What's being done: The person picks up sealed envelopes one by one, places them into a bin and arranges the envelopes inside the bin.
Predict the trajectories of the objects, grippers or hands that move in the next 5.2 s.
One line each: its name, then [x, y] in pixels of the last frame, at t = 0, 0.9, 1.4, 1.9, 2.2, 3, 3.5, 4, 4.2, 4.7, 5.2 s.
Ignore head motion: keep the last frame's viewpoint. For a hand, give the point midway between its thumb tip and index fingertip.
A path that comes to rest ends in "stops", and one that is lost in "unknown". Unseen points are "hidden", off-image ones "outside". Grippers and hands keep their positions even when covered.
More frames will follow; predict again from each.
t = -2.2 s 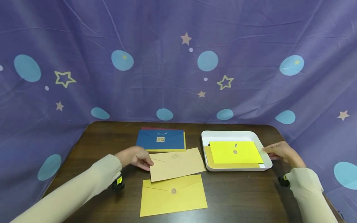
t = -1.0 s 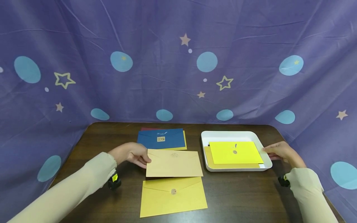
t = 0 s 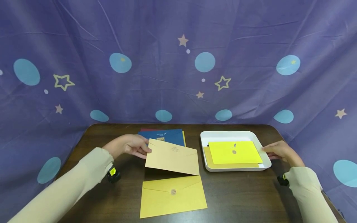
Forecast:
beige envelope: [173, 157] [173, 154] [179, 148] [189, 144] [198, 141] [212, 144] [213, 146] [213, 147] [213, 147] [215, 148] [219, 149]
left hand: [149, 149] [146, 143] [150, 139] [159, 135] [169, 134] [186, 136] [189, 137] [191, 138] [191, 139] [194, 140] [197, 142]

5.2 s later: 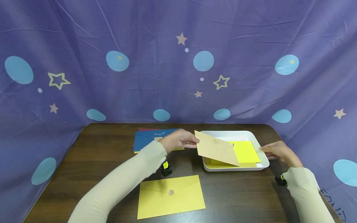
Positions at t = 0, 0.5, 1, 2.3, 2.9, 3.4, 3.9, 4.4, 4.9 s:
beige envelope: [217, 149] [219, 149] [222, 151] [230, 153] [233, 151] stops
left hand: [196, 142] [197, 143] [198, 144] [206, 147] [208, 147] [208, 146] [207, 145] stops

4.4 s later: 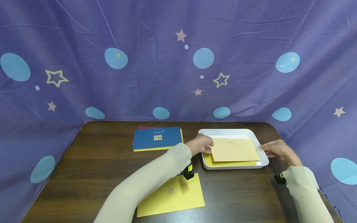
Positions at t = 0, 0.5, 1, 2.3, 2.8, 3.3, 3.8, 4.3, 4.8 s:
left hand: [205, 142] [205, 143] [203, 142] [172, 172] [167, 182] [166, 185] stops

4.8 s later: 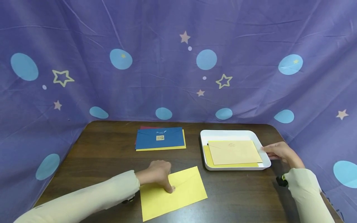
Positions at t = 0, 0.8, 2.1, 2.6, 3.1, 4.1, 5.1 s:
yellow envelope with round seal: [173, 193] [171, 190] [179, 161] [190, 150] [200, 143] [212, 149] [214, 150]
left hand: [166, 185] [156, 186] [162, 151] [173, 141] [183, 135] [197, 139] [198, 136]

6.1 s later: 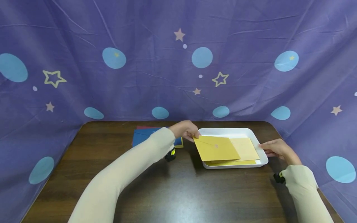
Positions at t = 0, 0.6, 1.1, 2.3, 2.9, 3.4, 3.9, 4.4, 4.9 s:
yellow envelope with round seal: [216, 149] [226, 148] [229, 147] [232, 149] stops
left hand: [195, 139] [204, 137] [207, 135] [209, 137] [207, 135] [206, 132] [195, 128] [177, 125] [164, 126]

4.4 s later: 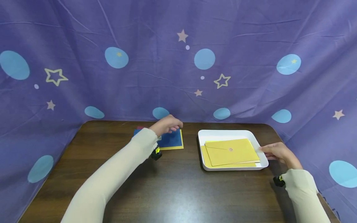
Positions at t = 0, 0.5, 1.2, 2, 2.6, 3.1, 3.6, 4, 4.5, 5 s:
left hand: [178, 126] [165, 127] [147, 126] [133, 131] [133, 135] stops

